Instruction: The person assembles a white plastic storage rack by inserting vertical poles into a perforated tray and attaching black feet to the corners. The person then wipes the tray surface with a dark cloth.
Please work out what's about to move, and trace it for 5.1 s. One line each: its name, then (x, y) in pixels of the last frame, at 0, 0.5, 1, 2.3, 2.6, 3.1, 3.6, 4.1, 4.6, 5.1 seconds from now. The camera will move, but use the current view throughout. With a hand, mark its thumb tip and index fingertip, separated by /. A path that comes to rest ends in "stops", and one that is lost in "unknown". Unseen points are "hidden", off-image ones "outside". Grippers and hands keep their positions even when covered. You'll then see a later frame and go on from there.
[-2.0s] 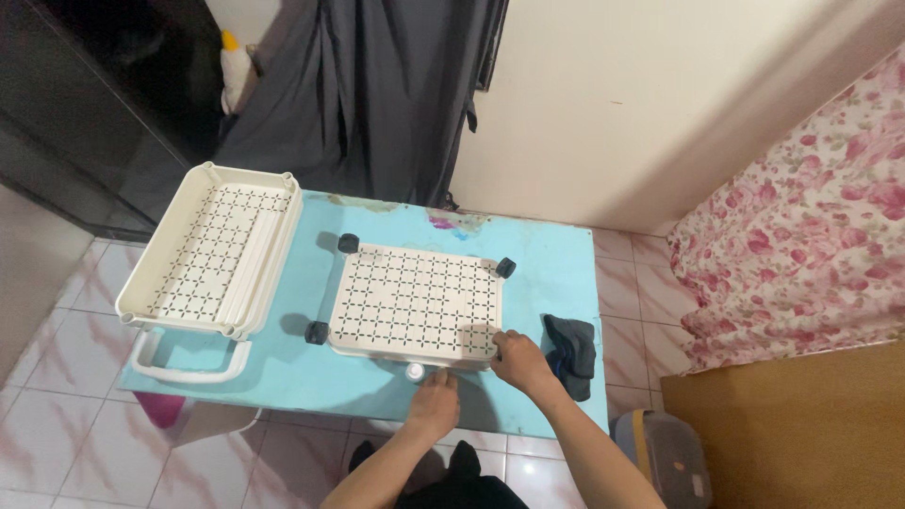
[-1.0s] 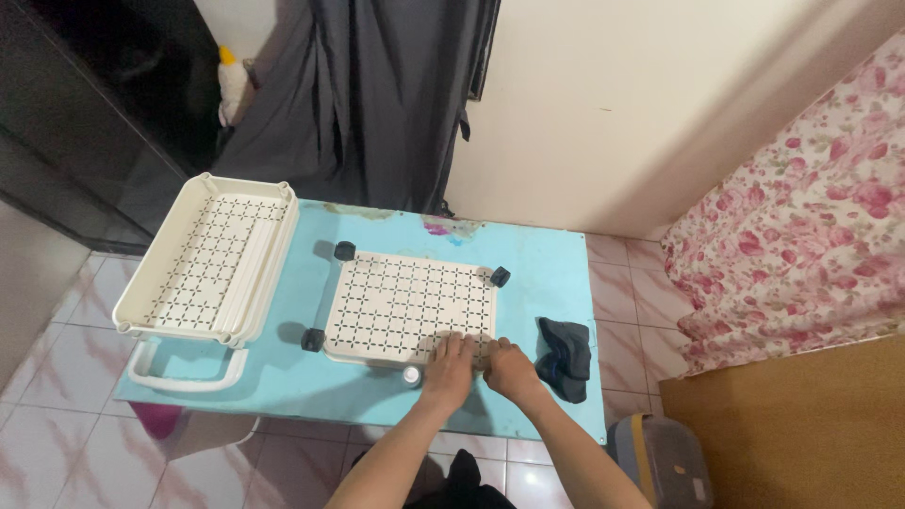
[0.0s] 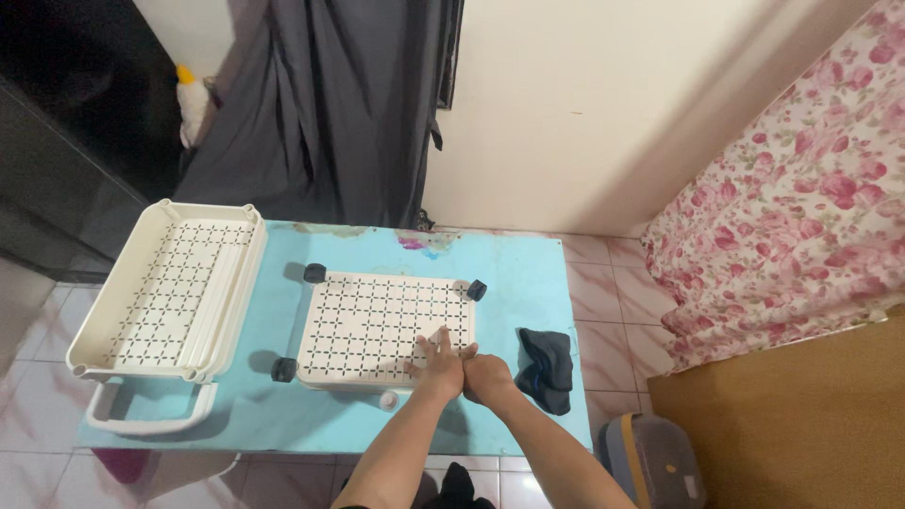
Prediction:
black caster wheel with white stem: hidden hidden (505, 388) (323, 363) (225, 371) (169, 362) (151, 343) (167, 352) (176, 322) (186, 305)
left hand: (451, 371)/(478, 348) (462, 372)/(475, 347) (496, 413)/(485, 362) (309, 391)/(313, 349) (206, 403)/(206, 359) (151, 386)/(150, 352) (146, 356)/(145, 331) (161, 359)/(162, 341) (160, 323)/(171, 314) (175, 306)/(184, 290)
right hand: (472, 379)/(475, 367) (475, 380)/(480, 363) (512, 382)/(507, 367) (341, 372)/(344, 335) (251, 378)/(256, 341) (193, 363)/(196, 333) (163, 351)/(170, 340) (160, 361)/(171, 348) (165, 332)/(177, 319) (171, 315)/(185, 304)

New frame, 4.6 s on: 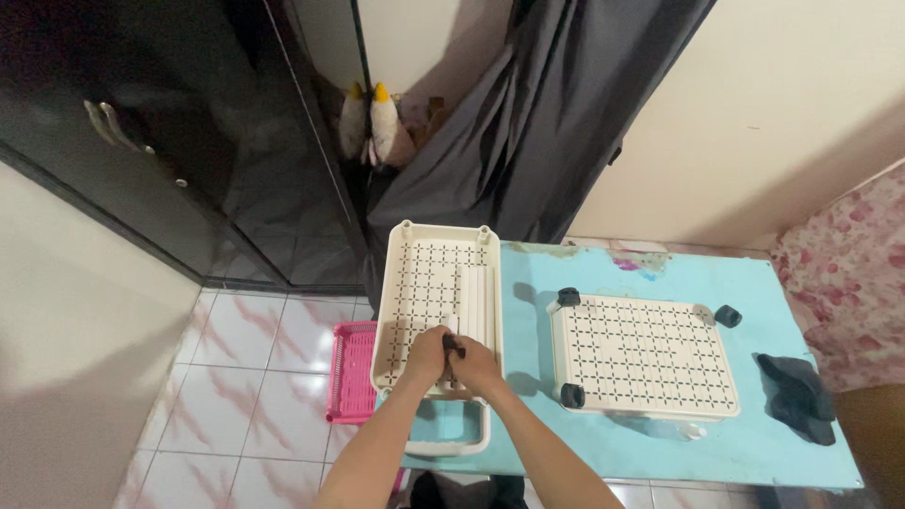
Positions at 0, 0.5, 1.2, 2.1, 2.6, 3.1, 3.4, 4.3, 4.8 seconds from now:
black caster wheel with white stem: (451, 344) (455, 327) stops
left hand: (444, 345)/(448, 336) (447, 327)/(450, 313) (580, 430)/(573, 379) (573, 399)/(568, 385) (573, 393)/(567, 390) (568, 402)/(565, 399) (569, 401)/(565, 397) (594, 409)/(576, 384) (602, 408)/(584, 384)
right hand: (454, 354)/(453, 341) (458, 338)/(459, 327) (593, 394)/(579, 366) (585, 398)/(576, 378) (586, 402)/(577, 384) (591, 406)/(576, 389) (588, 403)/(575, 386) (606, 387)/(598, 377) (609, 368)/(599, 367)

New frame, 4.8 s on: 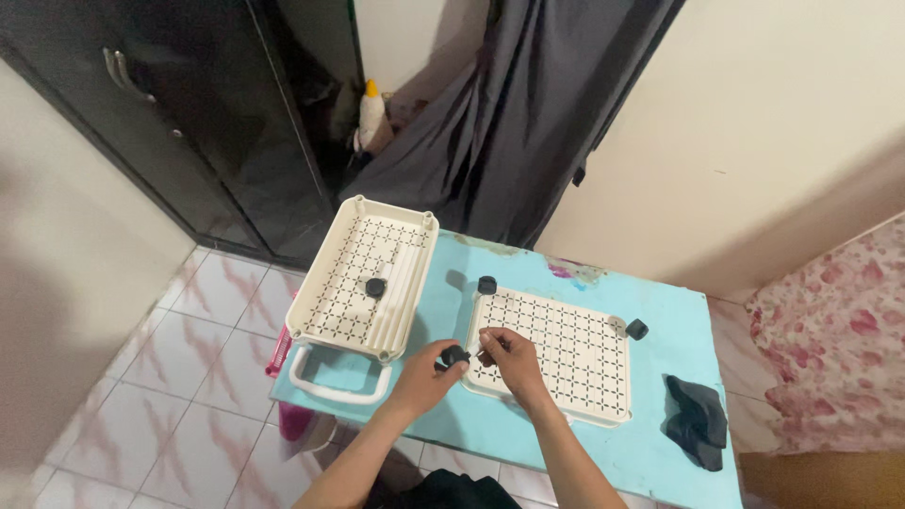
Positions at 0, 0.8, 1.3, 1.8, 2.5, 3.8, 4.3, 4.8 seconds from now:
black caster wheel with white stem: (454, 356) (371, 326) (365, 327) stops
left hand: (463, 366)/(456, 345) (362, 318)/(370, 318) (363, 317)/(357, 327) (364, 324)/(359, 330) (385, 333)/(384, 300) (478, 320)/(469, 291) (485, 312)/(482, 286) (487, 300)/(481, 284)
right hand: (484, 336)/(480, 336) (382, 325)/(395, 306) (365, 326)/(370, 317) (364, 329)/(367, 323) (420, 335)/(437, 314) (500, 313)/(509, 283) (488, 306)/(490, 284) (486, 294)/(487, 290)

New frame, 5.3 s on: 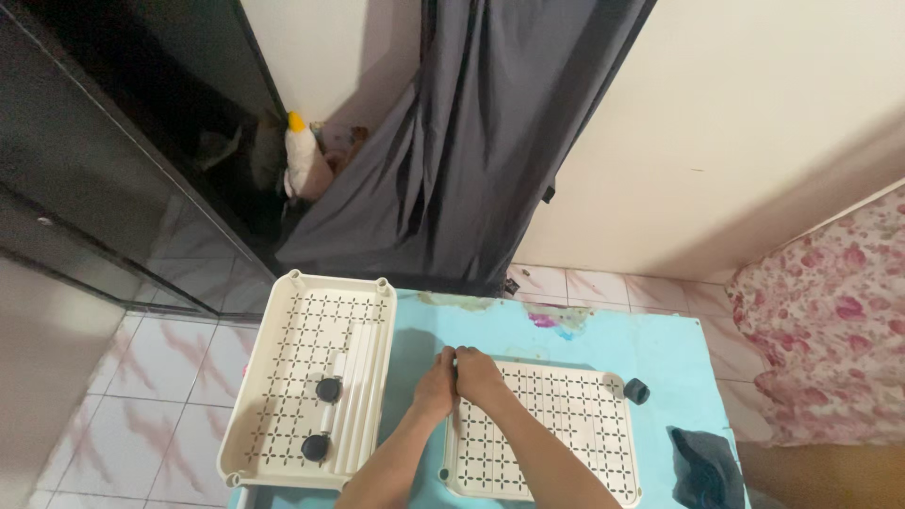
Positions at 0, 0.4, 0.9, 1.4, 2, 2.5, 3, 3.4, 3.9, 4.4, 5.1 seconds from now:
black caster wheel with white stem: (454, 368) (473, 373) (473, 438) (471, 479) (387, 462) (299, 385) (306, 387) (309, 384) (303, 380) (296, 376) (296, 376)
left hand: (455, 376)/(452, 359) (455, 368)/(456, 364) (480, 459)/(470, 419) (480, 505)/(474, 465) (377, 479)/(377, 451) (297, 387)/(292, 376) (303, 387)/(299, 378) (305, 384)/(298, 377) (300, 414)/(292, 384) (412, 472)/(407, 424) (505, 481)/(494, 430)
right hand: (459, 372)/(460, 361) (463, 381)/(476, 361) (480, 454)/(484, 429) (491, 485)/(480, 463) (398, 470)/(396, 458) (318, 427)/(325, 411) (313, 414)/(318, 396) (313, 416)/(319, 398) (340, 436)/(351, 406) (445, 472)/(455, 437) (531, 473)/(544, 437)

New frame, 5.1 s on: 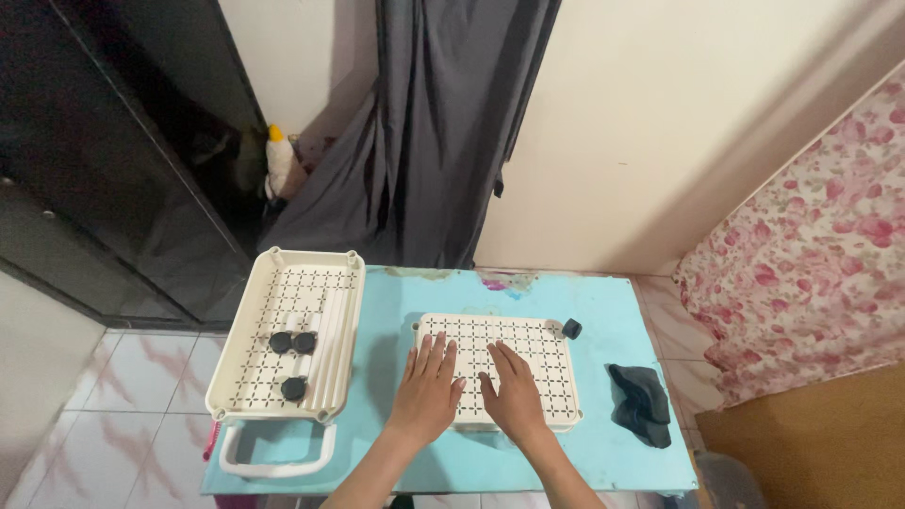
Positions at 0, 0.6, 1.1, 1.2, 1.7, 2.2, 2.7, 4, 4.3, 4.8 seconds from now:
black caster wheel with white stem: (571, 328) (571, 328) (566, 331) (563, 329) (552, 329) (550, 328) (551, 327) (488, 357) (464, 367) (443, 378)
left hand: (461, 380)/(449, 343) (496, 371)/(485, 333) (571, 362)/(556, 320) (574, 361)/(559, 316) (564, 362)/(549, 320) (564, 365)/(548, 322) (565, 364)/(550, 321) (493, 372)/(492, 341) (471, 381)/(469, 352) (450, 393)/(444, 363)
right hand: (482, 377)/(491, 346) (538, 371)/(549, 346) (567, 343)/(569, 318) (564, 337)/(565, 319) (558, 331)/(558, 325) (558, 331)/(555, 329) (557, 329)/(560, 331) (499, 361)/(500, 341) (478, 371)/(478, 349) (456, 382)/(455, 357)

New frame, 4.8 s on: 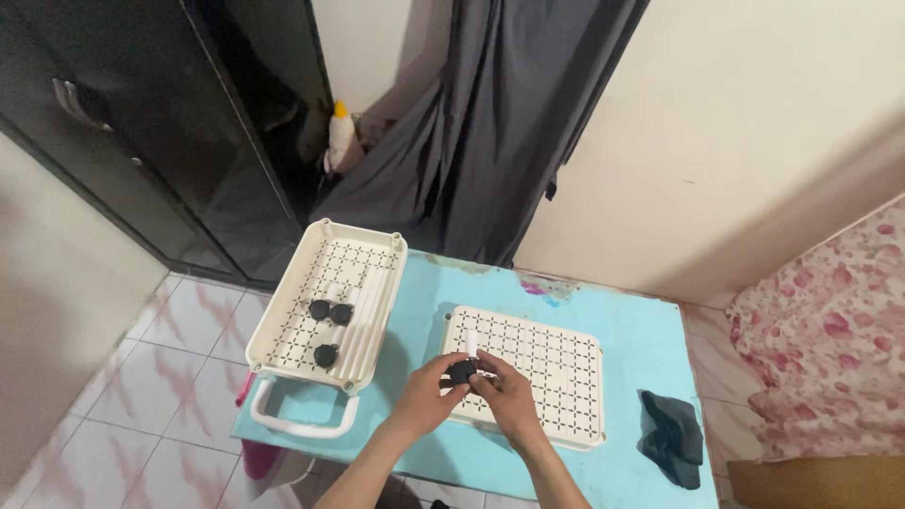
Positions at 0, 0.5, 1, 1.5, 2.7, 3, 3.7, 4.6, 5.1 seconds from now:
black caster wheel with white stem: (462, 370) (373, 368) (284, 349) (293, 355) stops
small clear spray bottle with white cap: (528, 452) (528, 452) (528, 452) (528, 452) (528, 452) (528, 452) (528, 452) (554, 442) (643, 469)
left hand: (467, 386)/(466, 356) (377, 383)/(377, 353) (287, 360)/(287, 338) (290, 366)/(296, 344) (332, 359)/(323, 359) (394, 386)/(391, 377) (475, 471)/(474, 449) (546, 462)/(547, 428) (633, 418)/(621, 415)
right hand: (475, 377)/(478, 352) (387, 378)/(391, 354) (315, 368)/(325, 348) (312, 376)/(312, 355) (359, 371)/(371, 343) (436, 394)/(450, 367) (516, 461)/(528, 439) (547, 449)/(559, 432) (637, 476)/(647, 455)

